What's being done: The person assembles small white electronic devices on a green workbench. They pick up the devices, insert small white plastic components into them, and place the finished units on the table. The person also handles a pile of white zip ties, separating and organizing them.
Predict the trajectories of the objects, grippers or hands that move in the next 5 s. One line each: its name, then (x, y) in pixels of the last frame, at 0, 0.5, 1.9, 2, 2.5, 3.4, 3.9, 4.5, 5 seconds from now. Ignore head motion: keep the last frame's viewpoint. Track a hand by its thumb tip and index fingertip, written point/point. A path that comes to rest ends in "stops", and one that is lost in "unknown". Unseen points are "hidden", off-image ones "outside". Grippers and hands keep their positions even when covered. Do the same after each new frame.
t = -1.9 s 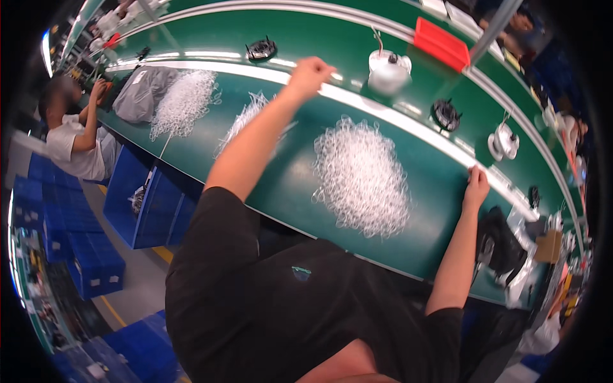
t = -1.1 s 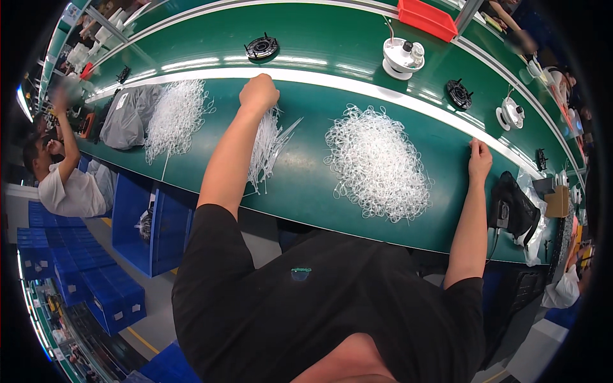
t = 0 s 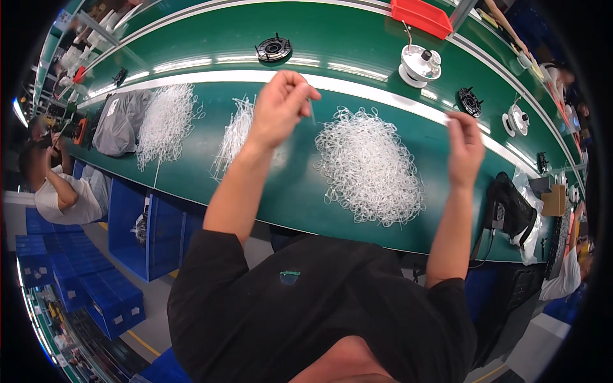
white zip tie: (310, 105) (347, 133) (350, 130) hidden hidden hidden hidden hidden hidden
left hand: (303, 83)/(303, 85) (338, 125)/(338, 119) (343, 131)/(341, 127) (293, 98)/(287, 96) (266, 92)/(261, 92) (330, 130)/(330, 125) (328, 132)/(330, 128) (258, 94)/(252, 92) (265, 80)/(261, 82)
right hand: (449, 123)/(450, 115) (354, 138)/(359, 130) (358, 134)/(360, 129) (363, 133)/(366, 128) (366, 136)/(369, 130) (344, 127)/(345, 122) (340, 132)/(342, 127) (375, 142)/(379, 138) (371, 143)/(376, 134)

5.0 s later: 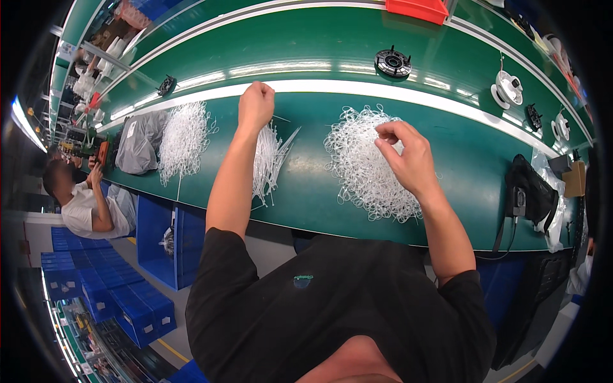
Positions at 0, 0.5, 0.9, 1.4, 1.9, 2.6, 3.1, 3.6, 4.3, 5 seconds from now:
white zip tie: (267, 92) (342, 132) (345, 133) (346, 139) hidden hidden hidden hidden hidden hidden
white zip tie: hidden hidden hidden hidden (297, 134) (330, 148) (350, 139) (348, 146) (341, 147) (351, 148)
left hand: (273, 90)/(269, 93) (333, 124)/(334, 118) (338, 131)/(338, 127) (343, 140)/(343, 135) (299, 139)/(294, 138) (327, 147)/(324, 147) (343, 143)/(344, 136) (337, 138)/(333, 135) (335, 141)/(335, 137) (340, 149)/(339, 145)
right hand: (379, 141)/(382, 132) (349, 137)/(352, 128) (355, 137)/(355, 133) (353, 140)/(355, 136) (390, 133)/(394, 129) (355, 146)/(357, 137) (359, 134)/(358, 133) (351, 149)/(354, 140) (349, 148)/(350, 145) (359, 146)/(362, 143)

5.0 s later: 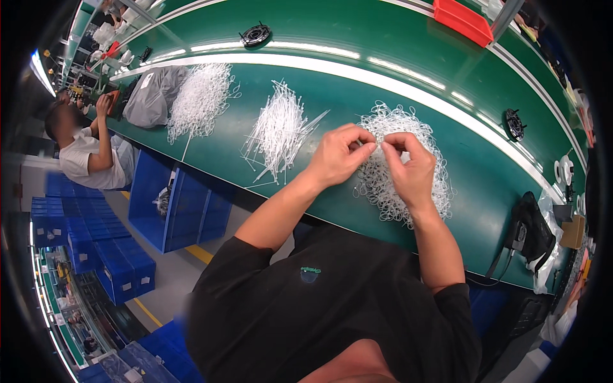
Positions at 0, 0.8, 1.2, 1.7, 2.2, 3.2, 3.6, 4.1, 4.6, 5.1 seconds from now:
white zip tie: hidden (297, 84) (368, 125) (379, 132) (377, 132) hidden hidden hidden hidden hidden
white zip tie: hidden hidden hidden hidden hidden (313, 126) (322, 120) (360, 136) (356, 139) (364, 140)
left hand: (367, 142)/(366, 138) (309, 85)/(304, 85) (360, 115)/(361, 108) (371, 133)/(371, 127) (369, 136)/(372, 131) (310, 129)/(306, 128) (324, 109)/(321, 110) (352, 127)/(351, 122) stops
right hand: (388, 143)/(391, 141) (412, 139)/(417, 136) (371, 141)/(377, 131) (388, 136)/(389, 131) (383, 137)/(386, 131) (407, 141)/(410, 139) (389, 143)/(394, 137) (366, 148)/(369, 141) (363, 152)/(365, 146) (367, 148)/(373, 138)

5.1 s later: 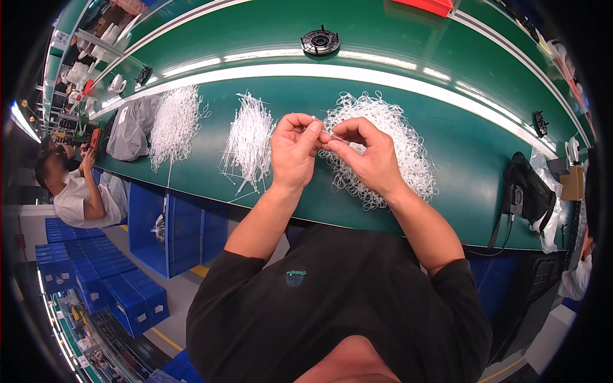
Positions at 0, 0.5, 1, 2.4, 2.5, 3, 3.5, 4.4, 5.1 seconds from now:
white zip tie: hidden hidden hidden (274, 102) (302, 117) (336, 127) (344, 127) (340, 128) hidden
left hand: (314, 124)/(311, 120) (329, 134)/(328, 129) (327, 133)/(327, 128) (259, 102)/(259, 98) (284, 113)/(285, 109) (329, 124)/(327, 117) (336, 130)/(334, 128) (336, 133)/(334, 130) (240, 92)/(237, 91)
right hand: (333, 142)/(338, 131) (343, 134)/(343, 128) (341, 137)/(341, 131) (355, 127)/(358, 116) (338, 132)/(340, 120) (342, 132)/(343, 128) (348, 132)/(352, 121) (346, 133)/(346, 126) (399, 128)/(403, 122)

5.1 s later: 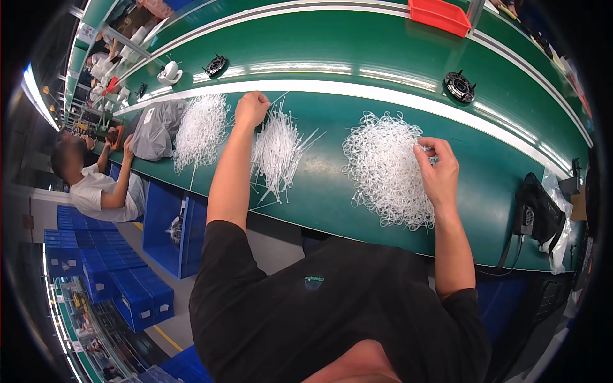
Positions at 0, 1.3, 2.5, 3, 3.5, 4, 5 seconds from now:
white zip tie: (269, 103) (366, 142) (366, 146) (368, 147) (373, 151) hidden hidden
left hand: (267, 104)/(264, 103) (355, 138)/(356, 135) (361, 143)/(358, 139) (362, 146)/(361, 141) (367, 156)/(368, 154) (283, 101)/(279, 101) (355, 137)/(353, 133)
right hand: (418, 148)/(423, 143) (379, 148)/(381, 141) (380, 152)/(384, 145) (373, 154)/(376, 150) (377, 153)/(381, 148) (401, 151)/(405, 148) (365, 158)/(370, 149)

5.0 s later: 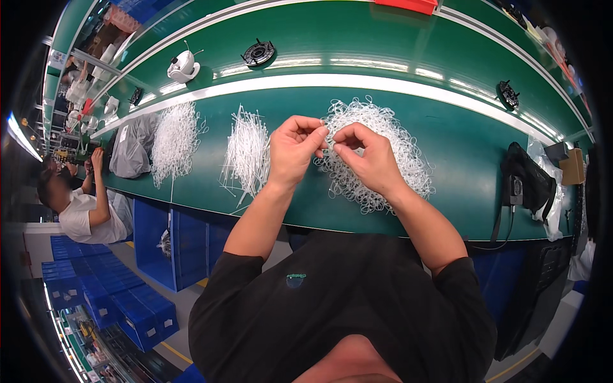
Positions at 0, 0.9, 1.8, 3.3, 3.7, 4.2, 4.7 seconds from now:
white zip tie: hidden hidden hidden (296, 117) (337, 137) stops
left hand: (322, 128)/(319, 124) (337, 141)/(334, 138) (338, 148)/(338, 146) (275, 98)/(281, 100) (323, 130)/(324, 124) (330, 134)/(329, 130) (334, 138)/(333, 132)
right hand: (335, 147)/(338, 138) (345, 136)/(350, 124) (344, 142)/(345, 138) (341, 145)/(347, 130) (344, 145)/(346, 136) stops

